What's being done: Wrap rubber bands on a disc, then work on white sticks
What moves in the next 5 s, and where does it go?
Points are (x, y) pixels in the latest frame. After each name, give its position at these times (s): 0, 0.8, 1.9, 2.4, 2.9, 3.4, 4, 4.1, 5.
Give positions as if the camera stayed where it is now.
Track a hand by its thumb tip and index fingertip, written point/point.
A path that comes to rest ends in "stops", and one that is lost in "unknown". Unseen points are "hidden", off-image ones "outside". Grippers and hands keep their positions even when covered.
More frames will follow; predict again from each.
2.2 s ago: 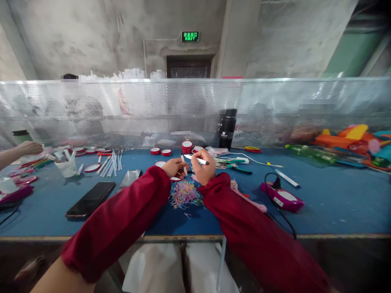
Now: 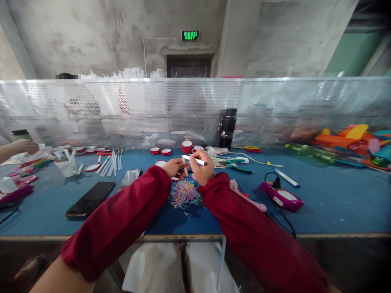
short pale stick: (185, 166) (185, 166) (185, 166) (185, 166) (184, 166) (184, 162) (183, 159) stops
right hand: (192, 158)/(192, 161) (193, 156)/(193, 159) (192, 157)/(192, 159) (190, 159)/(191, 161) (193, 155)/(192, 154) (190, 157)/(189, 152) stops

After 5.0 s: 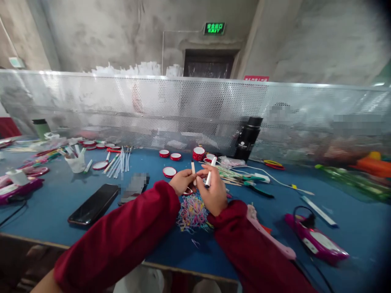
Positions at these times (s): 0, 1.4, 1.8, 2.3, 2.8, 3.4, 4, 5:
short pale stick: (194, 173) (198, 177) stops
left hand: (200, 174)/(197, 179) (203, 183)/(199, 186) (205, 184)/(199, 187) (205, 185)/(198, 186) (207, 187)/(200, 187) (203, 185)/(198, 187) (204, 185)/(201, 187) (206, 185)/(200, 187)

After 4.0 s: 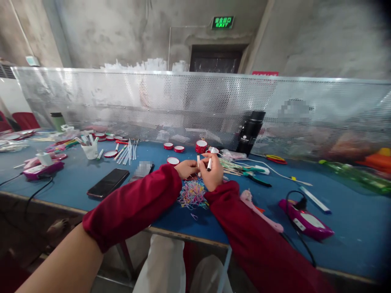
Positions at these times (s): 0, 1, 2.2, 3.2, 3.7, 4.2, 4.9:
right hand: (201, 162)/(203, 156) (202, 162)/(203, 156) (202, 162)/(203, 156) (214, 155)/(213, 161) stops

